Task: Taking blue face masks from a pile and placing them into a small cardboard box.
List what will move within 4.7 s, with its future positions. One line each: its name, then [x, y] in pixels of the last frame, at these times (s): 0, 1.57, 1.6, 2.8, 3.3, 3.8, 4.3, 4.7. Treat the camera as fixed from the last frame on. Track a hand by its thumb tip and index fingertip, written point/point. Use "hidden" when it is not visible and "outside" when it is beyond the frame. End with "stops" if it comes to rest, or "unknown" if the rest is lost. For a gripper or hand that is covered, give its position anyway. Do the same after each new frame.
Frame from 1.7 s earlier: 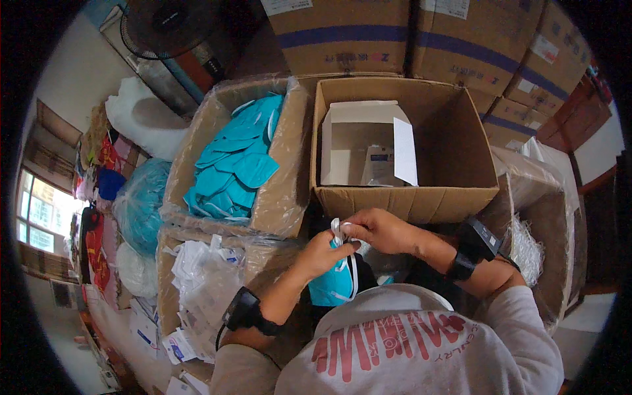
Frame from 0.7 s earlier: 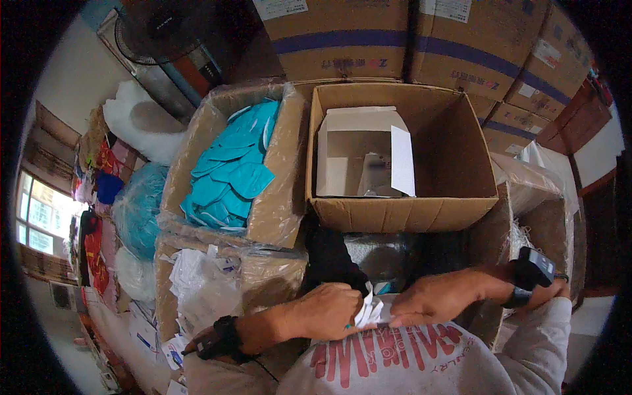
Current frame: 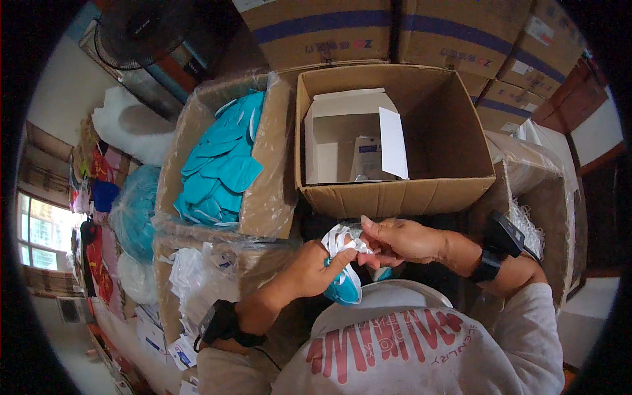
teal folded face masks: [343, 281] [340, 272] [340, 271] [338, 313] [346, 312] [319, 277] [326, 266] [342, 266]
white elastic mask straps: hidden hidden hidden hidden hidden [340, 232] [344, 280] [353, 271]
left hand: [353, 253]/[354, 250] [342, 244]/[338, 244] [342, 242]/[338, 243] [345, 320]/[346, 309] [332, 316]/[339, 305] [347, 256]/[338, 234] [330, 211]/[330, 225] [322, 195]/[337, 214]
right hand: [366, 224]/[364, 259] [357, 186]/[351, 201] [356, 183]/[350, 198] [384, 313]/[393, 318] [417, 310]/[426, 318] [408, 235]/[399, 244] [357, 239]/[341, 222] [332, 239]/[337, 243]

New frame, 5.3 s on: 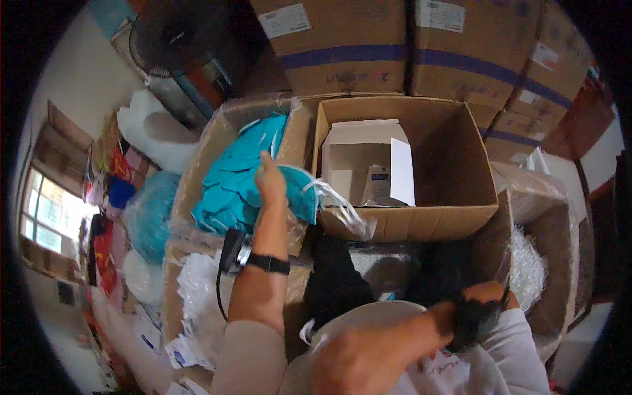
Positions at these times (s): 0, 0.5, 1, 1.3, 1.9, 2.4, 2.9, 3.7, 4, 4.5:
teal folded face masks: [298, 194] [328, 208] [330, 193] [346, 248] [240, 156] hidden hidden hidden hidden hidden
white elastic mask straps: [341, 207] [342, 216] [292, 245] [403, 208] hidden hidden hidden hidden hidden hidden
stack of plastic mask packets: [378, 185] [378, 185] [378, 185] [378, 185] [378, 185] [383, 195] [378, 189] [348, 187] [359, 173] [350, 177]
printed plastic mask wrappers: hidden hidden hidden hidden hidden hidden hidden [348, 185] [360, 173] [350, 177]
left hand: [265, 151]/[283, 164] [283, 161]/[303, 167] [309, 150]/[319, 167] [310, 207]/[324, 219] [214, 147]/[215, 149] [370, 179]/[368, 179] [370, 175]/[365, 175] [319, 181]/[317, 171] [335, 164]/[330, 156] [341, 159]/[333, 136]
right hand: [325, 286]/[333, 283] [335, 230]/[331, 226] [289, 261]/[303, 269] [419, 196]/[412, 211] [510, 227]/[514, 228] [397, 195]/[418, 173] [398, 194]/[417, 174] [385, 204]/[382, 179] [389, 174]/[384, 163] [391, 145]/[394, 124]

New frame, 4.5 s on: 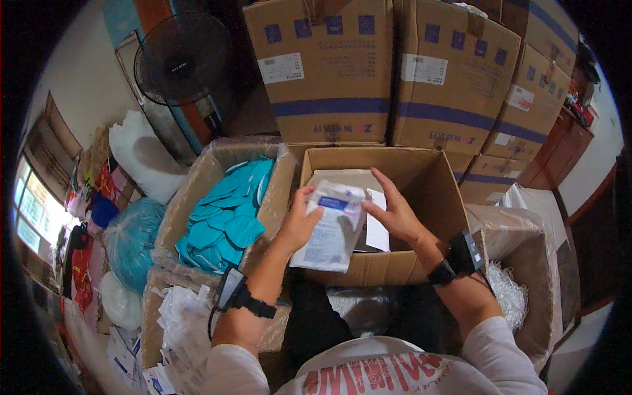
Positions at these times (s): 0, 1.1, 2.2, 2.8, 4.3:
printed plastic mask wrappers: [329, 226] [324, 334] [336, 301] [332, 286] [316, 315]
teal face mask with white straps: hidden hidden [332, 290] [403, 219] [351, 340]
left hand: [321, 210]/[315, 188] [330, 290]/[329, 295] [316, 263]/[314, 264] [288, 271]/[290, 268] [313, 296]/[315, 290]
right hand: [368, 198]/[371, 177] [343, 328]/[353, 319] [342, 292]/[349, 287] [425, 191]/[415, 189] [332, 307]/[331, 304]

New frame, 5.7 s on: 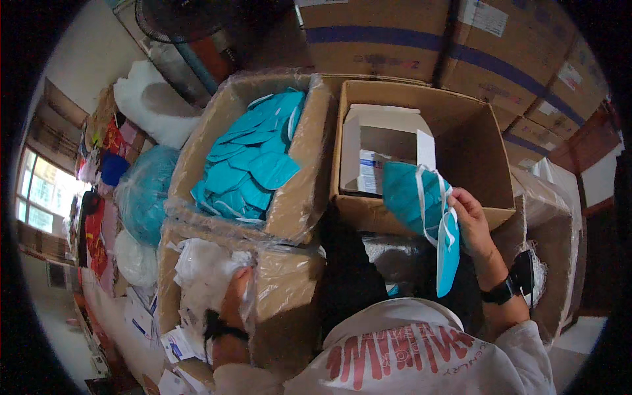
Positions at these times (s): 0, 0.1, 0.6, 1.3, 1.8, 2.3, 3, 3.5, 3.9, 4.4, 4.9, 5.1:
printed plastic mask wrappers: [225, 276] [236, 287] hidden hidden hidden hidden hidden hidden hidden hidden hidden hidden
teal face mask with white straps: [447, 252] [449, 258] [449, 238] [399, 243] [388, 259] [386, 270] [329, 294] [346, 307] [350, 287] [355, 254] [352, 234] [337, 222]
teal face mask with white straps: [411, 197] [410, 205] [383, 226] [394, 244] [385, 260] [383, 273] [326, 296] [343, 309] [344, 289] [345, 256] [342, 237] [326, 225]
left hand: [246, 282]/[244, 278] [232, 278]/[230, 274] [380, 235]/[371, 232] [401, 248]/[396, 238] [381, 242]/[378, 227] [402, 213]/[392, 217] [379, 264]/[369, 249] [377, 284]/[374, 279] [407, 333]/[401, 339] [325, 179]/[330, 199] [336, 135]/[342, 161] [311, 136]/[317, 156]
right hand: [451, 199]/[443, 199] [450, 203]/[443, 204] [474, 205]/[459, 207] [427, 225]/[419, 228] [405, 259]/[408, 249] [394, 250]/[398, 247] [434, 232]/[429, 248] [394, 295]/[398, 293] [447, 325]/[444, 325] [474, 216]/[466, 234] [393, 232]/[369, 265] [403, 276]/[389, 295]

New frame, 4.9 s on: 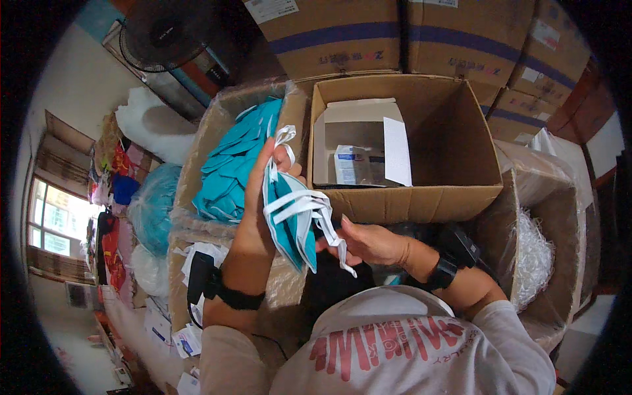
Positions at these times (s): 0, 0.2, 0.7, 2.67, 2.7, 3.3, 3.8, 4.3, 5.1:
teal face mask with white straps: [294, 221] [276, 211] [233, 225] [264, 225] [264, 224] [329, 266] [348, 295] [352, 305] [354, 311]
teal face mask with white straps: [284, 224] [266, 214] [226, 229] [262, 227] [262, 226] [325, 268] [345, 296] [350, 305] [352, 312]
left hand: [269, 138]/[275, 159] [250, 143]/[252, 159] [200, 162]/[209, 177] [266, 196]/[262, 191] [265, 197]/[262, 191] [321, 223]/[334, 229] [364, 272]/[364, 263] [360, 314]/[353, 313] [363, 310]/[350, 321]
right hand: [340, 217]/[322, 250] [350, 258]/[344, 278] [373, 234]/[368, 244] [365, 195]/[366, 192] [366, 192]/[367, 189] [352, 222]/[355, 223] [357, 261]/[365, 257] [380, 308]/[388, 307] [479, 275]/[489, 284]

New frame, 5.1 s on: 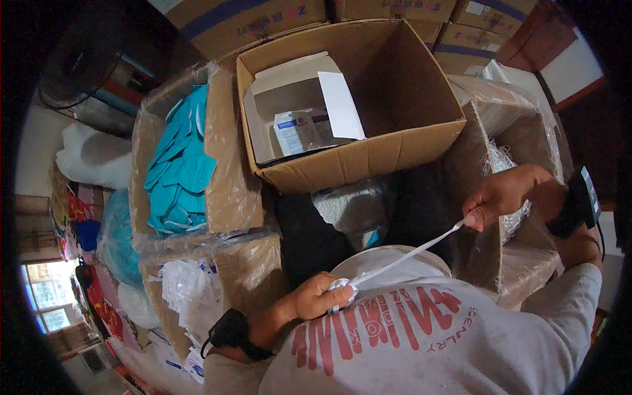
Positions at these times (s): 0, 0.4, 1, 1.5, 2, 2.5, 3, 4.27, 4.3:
teal face mask with white straps: [341, 296] [339, 270] [360, 280] [372, 283] [351, 287] [328, 287] [308, 252] [298, 230] [298, 230]
teal face mask with white straps: [339, 297] [336, 272] [357, 282] [370, 284] [348, 289] [325, 289] [306, 254] [295, 233] [295, 232]
left hand: [350, 291]/[341, 305] [316, 221]/[332, 225] [363, 248]/[368, 247] [374, 286]/[374, 283] [359, 274]/[363, 270] [332, 271]/[333, 264] [327, 207]/[324, 204] [275, 180]/[284, 181] [275, 181]/[284, 185]
right hand: [468, 224]/[480, 231] [401, 229]/[402, 233] [374, 253]/[376, 241] [433, 243]/[438, 239] [360, 270]/[380, 273] [469, 173]/[462, 178] [354, 196]/[347, 198] [310, 234]/[312, 229] [310, 230]/[313, 224]

